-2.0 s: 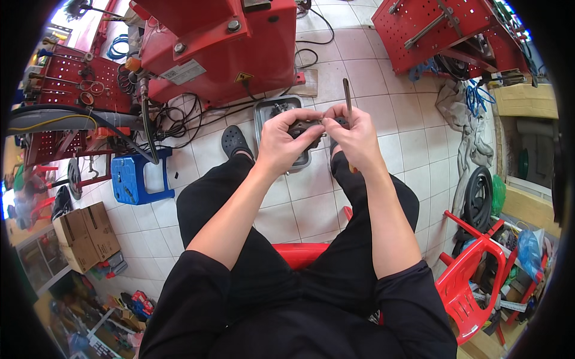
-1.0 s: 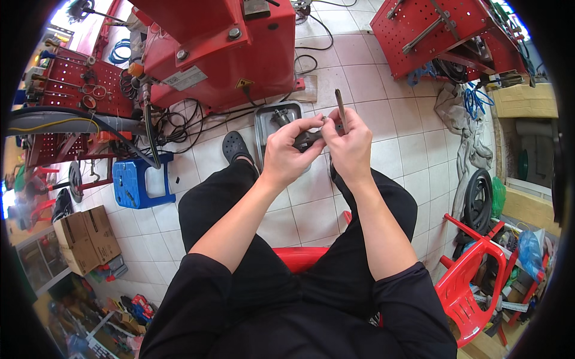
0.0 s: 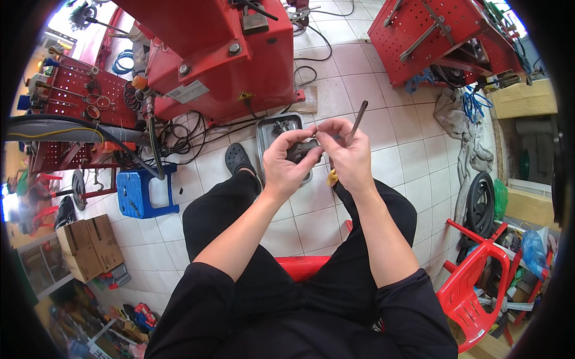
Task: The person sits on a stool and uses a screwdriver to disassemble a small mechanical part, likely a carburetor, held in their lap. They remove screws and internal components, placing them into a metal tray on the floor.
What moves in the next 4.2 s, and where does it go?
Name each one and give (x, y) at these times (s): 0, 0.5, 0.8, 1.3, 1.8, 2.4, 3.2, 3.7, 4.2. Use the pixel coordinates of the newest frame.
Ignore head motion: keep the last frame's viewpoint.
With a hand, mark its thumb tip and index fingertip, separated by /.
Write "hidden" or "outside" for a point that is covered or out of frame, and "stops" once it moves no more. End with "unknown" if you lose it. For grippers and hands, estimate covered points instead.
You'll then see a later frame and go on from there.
round metal motor end housing: (302, 150) (307, 155) (308, 161) (305, 165) (305, 166) (303, 165) (263, 134) (250, 137) (254, 131)
long screwdriver with yellow and red handle: (347, 144) (346, 146) (346, 154) (343, 153) (343, 154) (345, 151) (326, 153) (307, 155) (318, 152)
left hand: (317, 149)/(310, 133) (312, 142)/(312, 136) (311, 140)/(311, 141) (307, 141)/(312, 143) (308, 139)/(314, 143) (307, 135)/(314, 143) (244, 106)/(256, 109) (224, 112)/(240, 113) (233, 112)/(251, 109)
right hand: (322, 132)/(320, 129) (320, 135)/(318, 129) (320, 139)/(318, 131) (319, 142)/(314, 136) (320, 141)/(316, 136) (320, 141)/(317, 134) (311, 140)/(312, 139) (303, 154)/(302, 154) (309, 134)/(311, 140)

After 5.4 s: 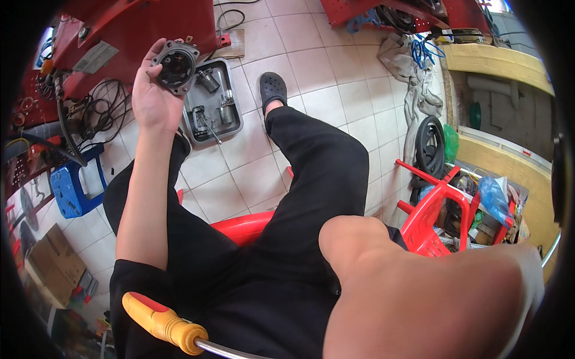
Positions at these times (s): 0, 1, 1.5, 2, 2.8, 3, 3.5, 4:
round metal motor end housing: (176, 67) (177, 68) (178, 69) (161, 76) (148, 47) stops
long screwdriver with yellow and red handle: (211, 346) (201, 351) (209, 354) (263, 308) (217, 114) stops
left hand: (157, 67)/(167, 42) (158, 66)/(170, 42) (161, 67)/(169, 45) (155, 73)/(169, 58) (122, 54)/(139, 38) (131, 52)/(135, 40) (127, 54)/(138, 36) (127, 54)/(142, 34)

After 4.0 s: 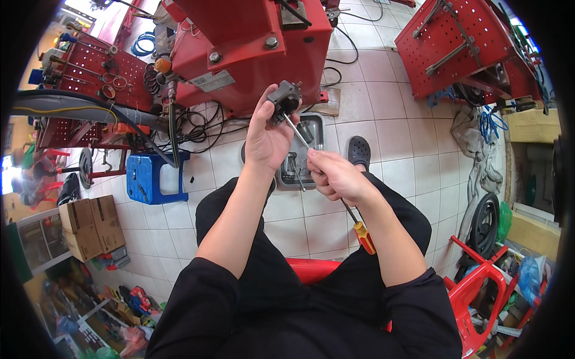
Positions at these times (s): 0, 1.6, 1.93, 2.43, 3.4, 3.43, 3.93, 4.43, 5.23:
round metal motor end housing: (284, 101) (284, 102) (281, 103) (286, 107) (364, 127) (365, 127) (371, 124) (365, 126) (361, 118)
long screwdriver with yellow and red handle: (329, 176) (336, 185) (339, 171) (351, 171) (387, 150) (388, 148) (394, 132) (389, 133) (388, 136)
left hand: (268, 103)/(276, 86) (264, 98)/(277, 88) (253, 97)/(276, 89) (264, 97)/(289, 92) (296, 168)/(293, 166) (297, 169)/(295, 166) (304, 171)/(303, 167) (302, 172)/(300, 171) (323, 102)/(324, 105)
right hand: (310, 150)/(321, 171) (314, 147)/(318, 168) (329, 136)/(332, 161) (346, 120)/(341, 141) (378, 116)/(366, 129) (379, 116)/(368, 128) (384, 116)/(374, 124) (379, 118)/(368, 125) (380, 107)/(365, 110)

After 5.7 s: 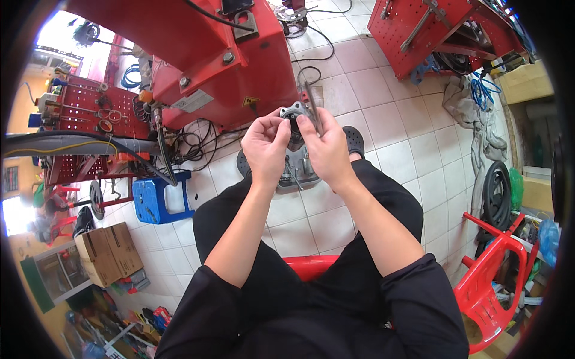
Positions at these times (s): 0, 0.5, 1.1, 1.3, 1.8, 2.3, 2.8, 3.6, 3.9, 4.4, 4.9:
round metal motor end housing: (296, 125) (298, 121) (298, 121) (297, 122) (299, 124) (312, 112) (319, 110) (318, 111) (306, 122) (264, 115) (242, 109)
long screwdriver with yellow and red handle: (322, 139) (323, 131) (324, 132) (326, 132) (327, 131) (345, 126) (351, 127) (350, 127) (340, 130) (325, 139) (304, 161)
left hand: (286, 121)/(284, 117) (292, 124)/(289, 117) (291, 126)/(288, 116) (292, 126)/(283, 105) (266, 112)/(286, 107) (253, 117)/(286, 102) (258, 114)/(282, 107) (282, 119)/(280, 106) (276, 107)/(304, 116) (249, 111)/(273, 96) (218, 107)/(246, 87)
right hand: (303, 116)/(301, 117) (305, 116)/(304, 118) (305, 117)/(302, 119) (307, 116)/(303, 118) (300, 122)/(301, 113) (317, 107)/(318, 100) (331, 98)/(325, 100) (331, 99)/(323, 103) (317, 108)/(309, 111) (308, 117)/(308, 130) (286, 147)/(295, 170)

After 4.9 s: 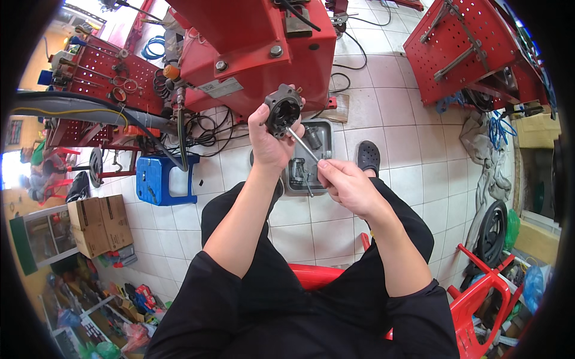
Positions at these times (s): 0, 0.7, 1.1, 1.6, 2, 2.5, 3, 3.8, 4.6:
round metal motor end housing: (283, 111) (294, 120) (293, 117) (296, 116) (300, 116) (301, 119) (287, 112) (249, 95) (282, 138)
long screwdriver with yellow and red handle: (337, 178) (339, 195) (339, 181) (358, 188) (366, 188) (369, 189) (393, 166) (359, 221) (324, 353)
left hand: (258, 104)/(290, 88) (277, 126)/(299, 100) (280, 118)/(300, 98) (284, 109)/(301, 100) (287, 105)/(306, 108) (294, 103)/(304, 116) (264, 98)/(302, 96) (229, 93)/(262, 82) (262, 127)/(289, 128)
right hand: (322, 161)/(325, 185) (322, 165)/(335, 187) (323, 163)/(324, 179) (331, 163)/(336, 171) (332, 162)/(341, 169) (338, 167)/(342, 168) (384, 136)/(382, 145) (365, 247)/(365, 221) outside

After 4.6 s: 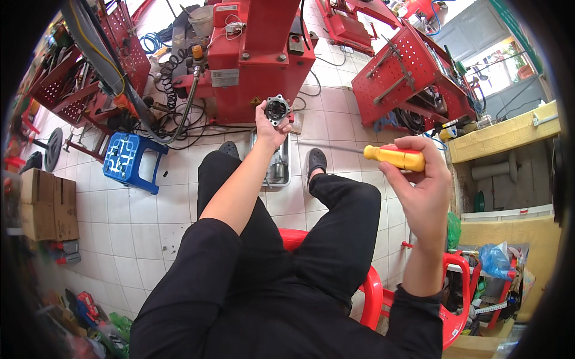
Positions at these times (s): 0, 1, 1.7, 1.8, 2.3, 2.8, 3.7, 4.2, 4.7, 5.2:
round metal motor end housing: (277, 109) (291, 115) (286, 113) (287, 113) (288, 113) (288, 114) (295, 120) (306, 116) (300, 114) (302, 123)
long screwdriver with yellow and red handle: (359, 151) (357, 153) (351, 153) (355, 152) (346, 149) (347, 149) (313, 154) (324, 130) (369, 112) (391, 112)
left hand: (264, 101)/(283, 103) (280, 105)/(299, 106) (274, 104)/(294, 105) (275, 102)/(294, 105) (275, 103)/(295, 107) (277, 102)/(296, 107) (281, 112)/(296, 114) (300, 110)/(304, 112) (291, 98)/(305, 111) (300, 107)/(305, 115)
right hand: (388, 162)/(399, 145) (382, 177)/(408, 173) (375, 168)/(394, 172) (378, 168)/(395, 171) (364, 176)/(379, 164) (368, 177)/(379, 163) (310, 116)/(307, 120) (313, 115)/(318, 108) (402, 107)/(382, 100) (461, 123)/(443, 106)

